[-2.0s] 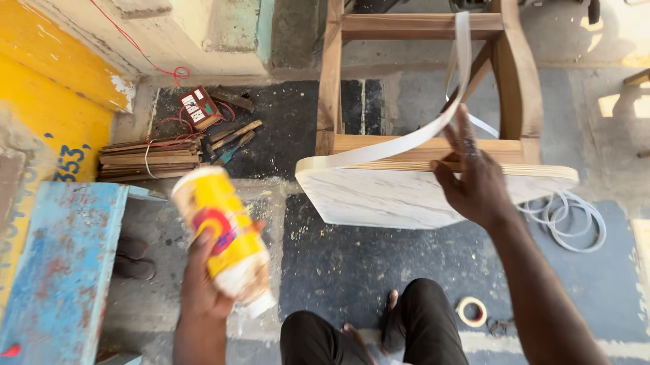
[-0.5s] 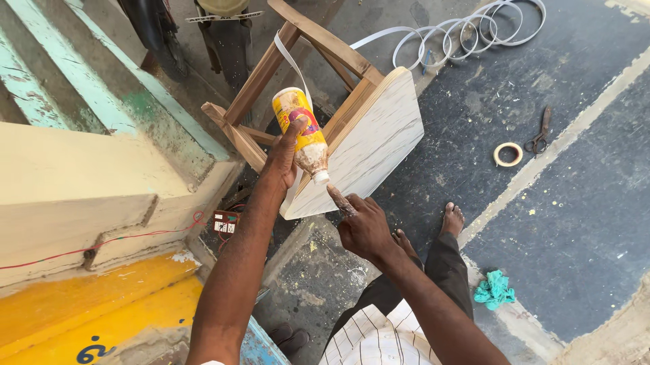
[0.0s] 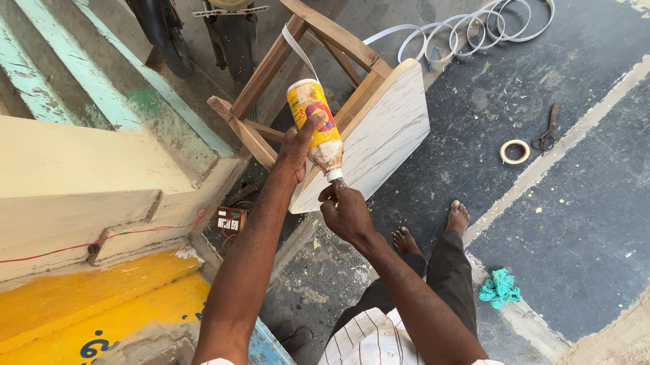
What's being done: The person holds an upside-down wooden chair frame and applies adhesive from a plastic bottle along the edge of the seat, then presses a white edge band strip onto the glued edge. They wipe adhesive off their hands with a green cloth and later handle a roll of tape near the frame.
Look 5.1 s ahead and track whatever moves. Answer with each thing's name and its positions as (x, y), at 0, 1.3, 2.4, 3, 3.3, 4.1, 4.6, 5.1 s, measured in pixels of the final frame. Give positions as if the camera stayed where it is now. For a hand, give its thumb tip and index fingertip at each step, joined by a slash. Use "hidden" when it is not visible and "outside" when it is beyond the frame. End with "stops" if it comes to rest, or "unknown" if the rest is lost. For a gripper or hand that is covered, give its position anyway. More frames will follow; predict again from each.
glue bottle with yellow label: (316, 128) (298, 128) (309, 134) (289, 139) (287, 142) (279, 151) (286, 148) (305, 138)
left hand: (318, 117)/(322, 119) (295, 118)/(304, 118) (310, 125)/(314, 125) (287, 129)/(295, 127) (285, 133)/(293, 131) (276, 140)/(287, 136) (284, 140)/(292, 136) (302, 128)/(310, 126)
right hand: (330, 203)/(326, 196) (327, 193)/(322, 192) (337, 227)/(337, 193) (325, 186)/(316, 171) (324, 213)/(320, 209) (313, 209)/(314, 203) (332, 201)/(328, 195) (355, 231)/(340, 194)

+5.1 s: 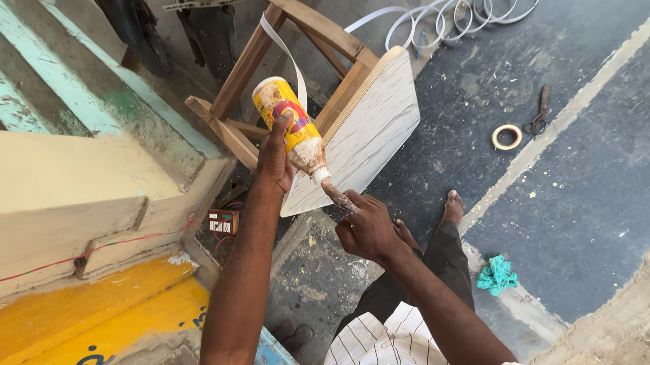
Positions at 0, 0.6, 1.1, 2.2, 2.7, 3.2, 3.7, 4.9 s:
glue bottle with yellow label: (290, 128) (300, 130) (286, 126) (293, 126) (292, 128) (291, 127) (290, 127) (303, 132)
left hand: (286, 116)/(295, 114) (299, 124)/(302, 119) (281, 116)/(291, 113) (288, 118)/(298, 117) (289, 120)/(296, 120) (288, 118)/(297, 116) (287, 119)/(296, 119) (307, 131)/(307, 120)
right hand: (349, 224)/(331, 185) (327, 215)/(321, 184) (322, 193)/(318, 187) (318, 198)/(306, 185) (326, 186)/(324, 178) (324, 194)/(314, 175) (318, 204)/(299, 184) (313, 205)/(305, 188)

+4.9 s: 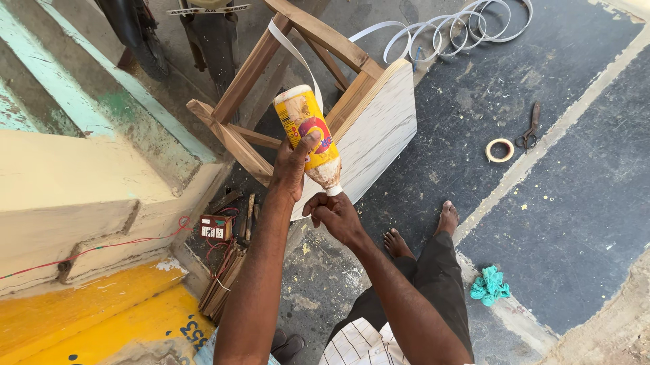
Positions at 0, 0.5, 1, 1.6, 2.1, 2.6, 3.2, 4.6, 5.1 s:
glue bottle with yellow label: (309, 138) (303, 135) (304, 136) (286, 134) (285, 134) (272, 131) (289, 133) (293, 153) (278, 202)
left hand: (314, 137)/(312, 127) (306, 132)/(307, 123) (290, 135)/(301, 117) (282, 134)/(285, 122) (266, 126)/(280, 117) (244, 121)/(269, 112) (267, 123)/(286, 114) (275, 138)/(293, 126) (247, 207)/(261, 185)
right hand: (316, 210)/(307, 193) (323, 205)/(328, 194) (328, 188)/(329, 178) (321, 191)/(326, 187) (327, 211)/(320, 186) (334, 189)/(329, 182) (343, 187)/(338, 175) (452, 202)/(450, 176) (406, 243)/(364, 216)

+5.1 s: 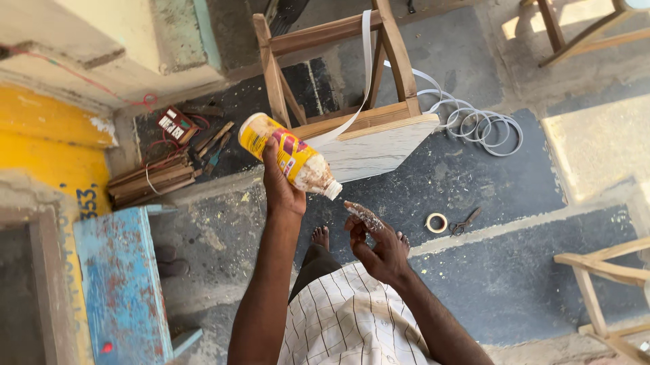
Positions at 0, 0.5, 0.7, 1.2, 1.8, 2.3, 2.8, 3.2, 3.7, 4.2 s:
glue bottle with yellow label: (288, 155) (226, 96) (148, 73) (114, 50) (167, 66) (127, 83) (202, 200) (207, 178) (216, 171) (229, 161)
left hand: (268, 143)/(281, 134) (152, 76)/(190, 45) (21, 66)/(89, 12) outside (39, 37)/outside (25, 86)/(38, 34) (156, 200)/(165, 177) (165, 170)/(181, 152) (181, 161)/(201, 145) (192, 154)/(212, 140)
right hand: (359, 243)/(346, 207) (396, 213)/(372, 166) (394, 202)/(376, 158) (365, 205)/(311, 160) (338, 215)/(313, 196) (334, 174)/(310, 156) (365, 144)/(369, 142) (394, 177)/(390, 142) (409, 125)/(389, 118) (400, 123)/(403, 119)

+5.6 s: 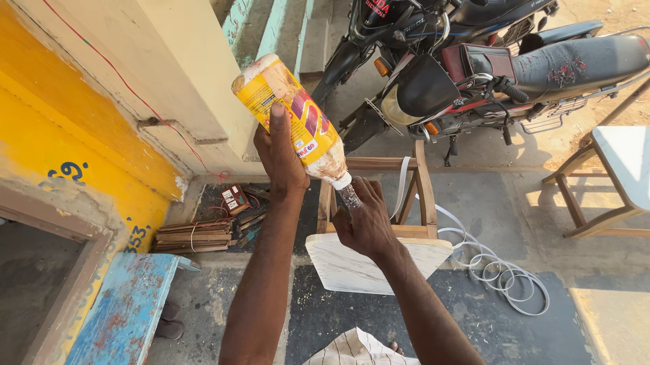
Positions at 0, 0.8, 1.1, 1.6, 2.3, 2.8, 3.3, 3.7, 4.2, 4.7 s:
glue bottle with yellow label: (291, 120) (311, 160) (304, 194) (280, 241) (360, 227) (377, 226) (370, 222) stops
left hand: (273, 109)/(285, 93) (280, 143)/(298, 133) (276, 181)/(291, 173) (260, 223)/(274, 221) (358, 201)/(373, 214) (385, 203)/(392, 221) (379, 199)/(384, 218) (375, 199)/(381, 216) stops
right hand: (345, 211)/(336, 185) (363, 238)/(354, 195) (402, 276)/(399, 241) (385, 296)/(384, 266) (392, 286)/(404, 261) (372, 284)/(371, 283) (374, 280)/(377, 290) (377, 282)/(381, 279) (354, 291)/(359, 268) (358, 283)/(362, 284)

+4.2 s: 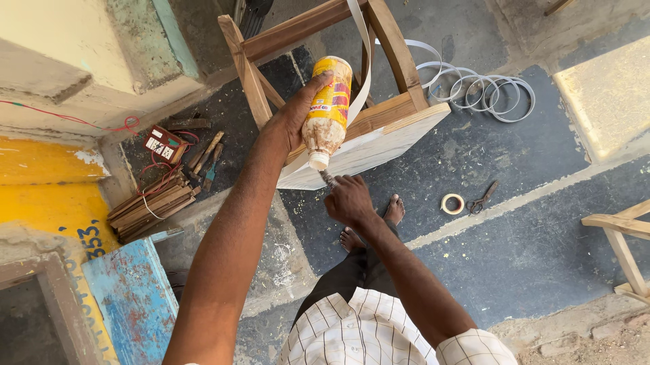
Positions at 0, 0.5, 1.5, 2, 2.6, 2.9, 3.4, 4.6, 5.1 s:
glue bottle with yellow label: (327, 111) (326, 109) (323, 111) (326, 114) (340, 78) (331, 113) (304, 113) (310, 120) (345, 98)
left hand: (326, 75)/(339, 90) (326, 75)/(339, 92) (324, 77)/(336, 94) (329, 79)/(339, 97) (329, 38)/(347, 58) (334, 78)/(344, 97) (302, 80)/(318, 99) (308, 85)/(323, 104) (326, 62)/(345, 67)
right hand: (343, 190)/(338, 161) (343, 179)/(347, 176) (303, 197)/(311, 195) (320, 187)/(319, 179) (384, 194)/(373, 162) (333, 219)/(319, 182) (304, 210)/(298, 183) (339, 194)/(333, 171) (391, 202)/(394, 164)

